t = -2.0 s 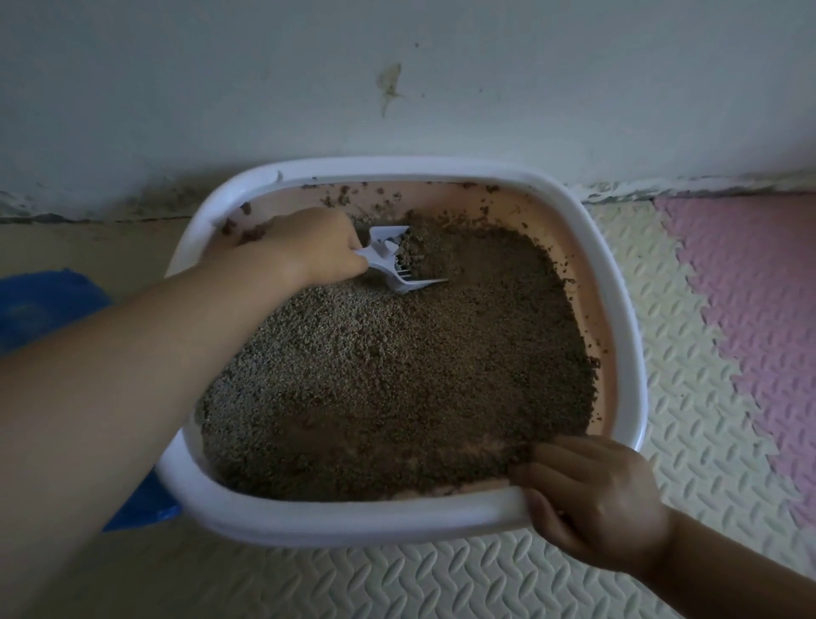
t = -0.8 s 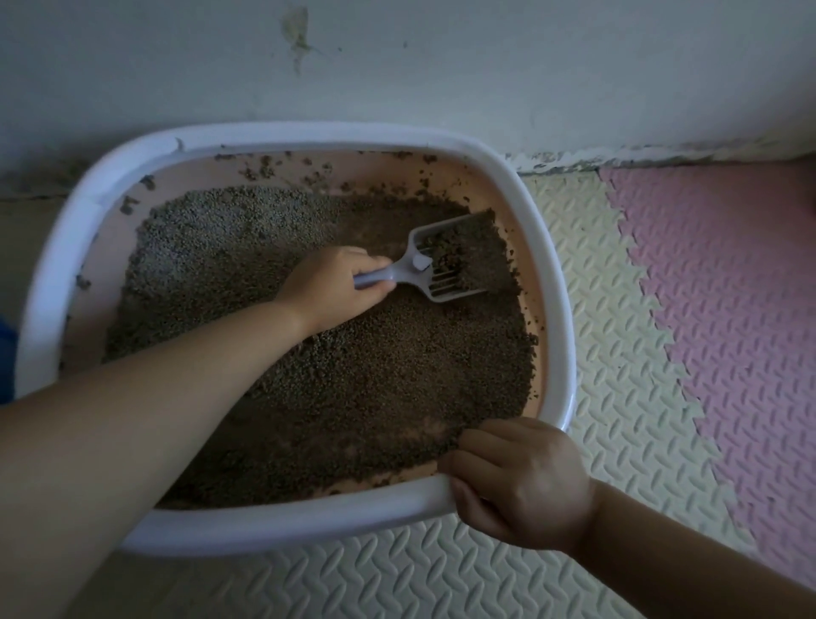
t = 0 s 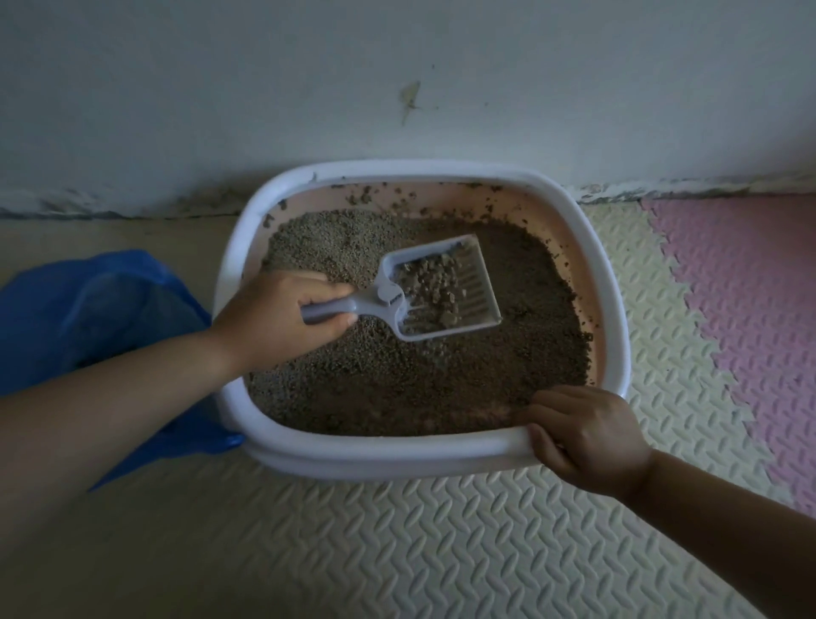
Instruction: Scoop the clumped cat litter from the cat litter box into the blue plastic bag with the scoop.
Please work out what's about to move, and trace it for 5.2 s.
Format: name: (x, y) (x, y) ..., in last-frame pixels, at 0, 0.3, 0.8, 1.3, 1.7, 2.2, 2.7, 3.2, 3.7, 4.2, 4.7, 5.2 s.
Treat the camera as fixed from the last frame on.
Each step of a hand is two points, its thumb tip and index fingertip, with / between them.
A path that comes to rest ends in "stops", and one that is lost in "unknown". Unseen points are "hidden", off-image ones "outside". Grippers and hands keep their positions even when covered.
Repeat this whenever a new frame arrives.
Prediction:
pale lavender slotted litter scoop: (393, 297) (379, 317) (414, 320) (487, 306) (500, 316) (445, 311) (380, 320) (365, 322) (365, 336) (364, 348) (392, 360) (392, 336)
left hand: (358, 314)/(362, 289) (335, 324)/(345, 296) (380, 322)/(393, 310) (464, 299)/(451, 310) (479, 319)/(480, 311) (410, 324)/(419, 307) (343, 332)/(345, 304) (329, 342)/(331, 310) (322, 350)/(332, 319) (325, 369)/(341, 343) (355, 366)/(363, 343) (367, 357)/(356, 360)

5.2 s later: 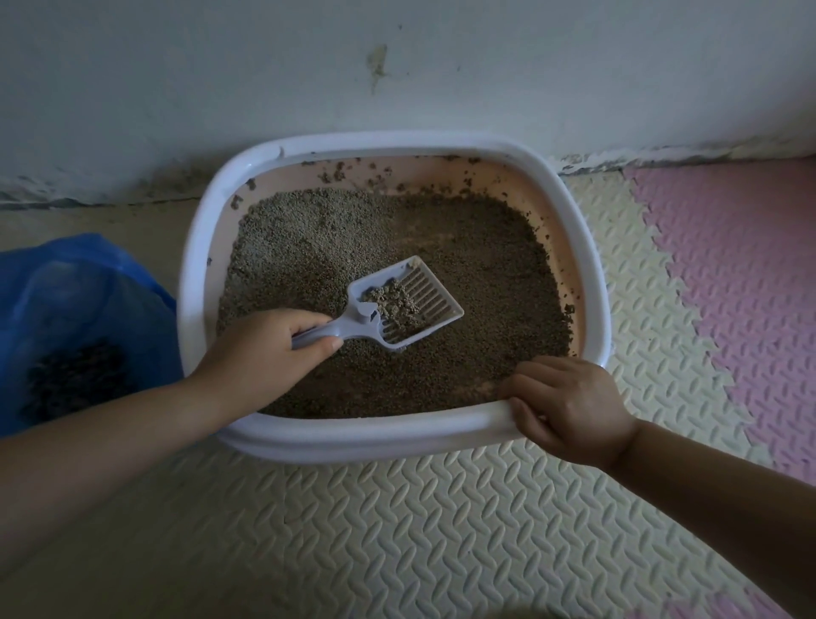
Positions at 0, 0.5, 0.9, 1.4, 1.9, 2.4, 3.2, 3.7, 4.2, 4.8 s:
pale lavender slotted litter scoop: (367, 315) (393, 328) (406, 305) (409, 308) (416, 300) (380, 291) (227, 313) (88, 325) (4, 333) (65, 354)
blue plastic bag: (79, 347) (79, 347) (79, 347) (79, 347) (79, 347) (79, 347) (79, 347) (49, 405) (1, 393) (8, 395)
left hand: (341, 337)/(332, 342) (366, 349)/(371, 358) (398, 352)/(411, 345) (440, 364)/(432, 352) (408, 307)/(441, 333) (297, 330)/(314, 317) (3, 362)/outside outside outside outside
right hand: (509, 386)/(505, 392) (508, 385)/(505, 395) (507, 383)/(504, 393) (428, 413)/(462, 376) (451, 373)/(474, 372) (441, 341)/(443, 330) (329, 334)/(317, 319) (175, 316)/(172, 308) (108, 316)/(58, 297) (146, 330)/(116, 307)

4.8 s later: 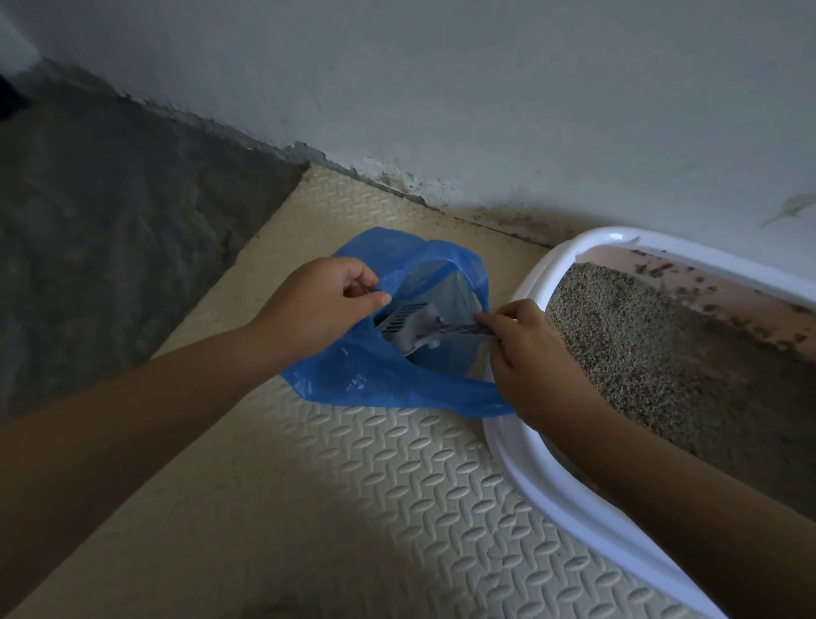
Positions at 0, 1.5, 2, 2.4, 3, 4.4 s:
pale lavender slotted litter scoop: (430, 328) (447, 342) (495, 321) (588, 337) (701, 445) (770, 532)
blue plastic bag: (389, 338) (397, 340) (406, 347) (428, 347) (438, 337) (438, 337)
left hand: (389, 296)/(379, 298) (394, 306)/(386, 311) (411, 290)/(402, 297) (455, 311)/(444, 318) (540, 377)/(535, 352) (542, 399)/(543, 387)
right hand: (495, 342)/(476, 312) (514, 359)/(502, 346) (587, 359)/(568, 345) (672, 397)/(644, 426) (712, 499)/(718, 460) (750, 560)/(726, 561)

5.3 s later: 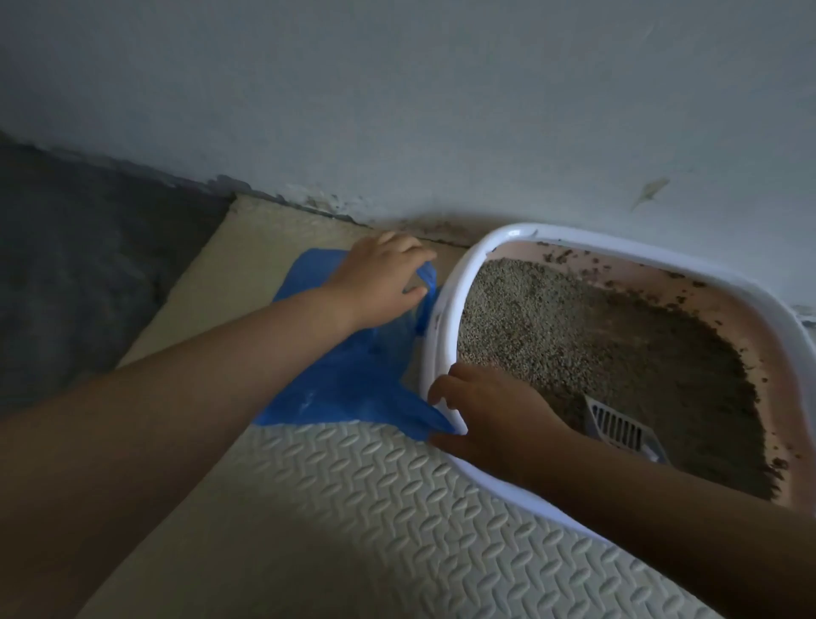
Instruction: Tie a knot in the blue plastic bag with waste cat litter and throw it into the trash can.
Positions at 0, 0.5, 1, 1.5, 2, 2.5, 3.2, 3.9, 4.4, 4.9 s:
blue plastic bag: (351, 357) (357, 355) (322, 341) (214, 227) (215, 243) (221, 231) (233, 251) (244, 269) (245, 272) (247, 277)
left hand: (425, 281)/(434, 244) (421, 282)/(436, 243) (374, 222)/(358, 242) (142, 104)/(160, 106) (143, 194)/(163, 211) (157, 129)/(176, 144) (189, 159)/(211, 170) (293, 195)/(313, 176) (316, 178)/(309, 210) (252, 164)/(268, 192)
right hand: (420, 425)/(422, 386) (424, 427)/(429, 395) (427, 324)/(414, 321) (337, 94)/(298, 88) (323, 139)/(301, 120) (315, 86)/(305, 84) (272, 86)/(264, 83) (279, 119)/(275, 117) (282, 125)/(274, 120) (332, 191)/(322, 190)

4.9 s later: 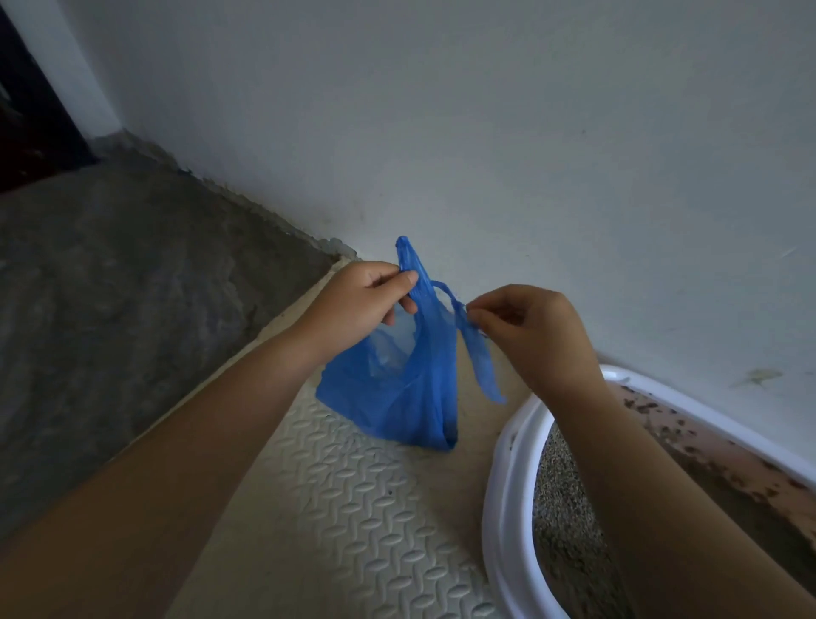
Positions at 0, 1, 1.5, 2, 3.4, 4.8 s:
left hand: (414, 272)/(420, 299) (416, 278)/(429, 300) (417, 277)/(427, 297) (416, 279)/(427, 294) (413, 297)/(423, 315) (401, 302)/(417, 319)
right hand: (476, 312)/(468, 310) (448, 298)/(451, 274) (462, 299)/(467, 281) (418, 331)/(434, 299) (431, 345)/(437, 343) (447, 374)/(422, 363)

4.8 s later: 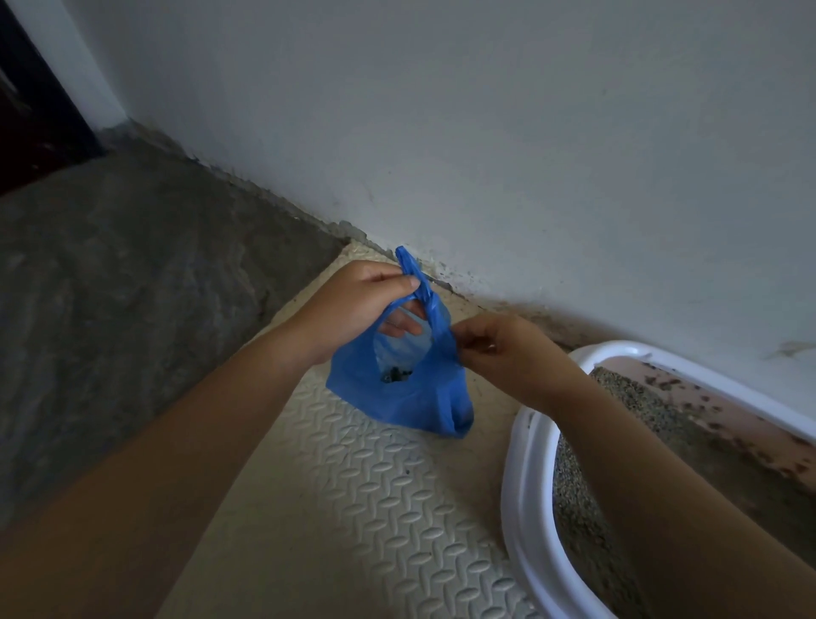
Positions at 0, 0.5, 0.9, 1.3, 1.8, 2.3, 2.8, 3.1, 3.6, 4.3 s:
blue plastic bag: (403, 370) (409, 359) (397, 344) (396, 358) (397, 364) (425, 359) (435, 362) (417, 340) (415, 326) (489, 311)
left hand: (414, 279)/(431, 296) (402, 264)/(426, 272) (342, 271)/(354, 271) (302, 311)/(313, 310) (283, 290)/(293, 292) (426, 266)/(438, 267) (471, 280)/(476, 277) (418, 256)/(425, 263) (464, 244)/(467, 254) (348, 262)/(359, 258)
right hand: (462, 353)/(437, 342) (506, 285)/(502, 296) (572, 279)/(560, 284) (604, 324)/(586, 331) (616, 306)/(589, 318) (536, 147)/(517, 160) (525, 144)/(507, 160) (560, 243)/(544, 237) (338, 328)/(402, 314) (522, 324)/(505, 304)

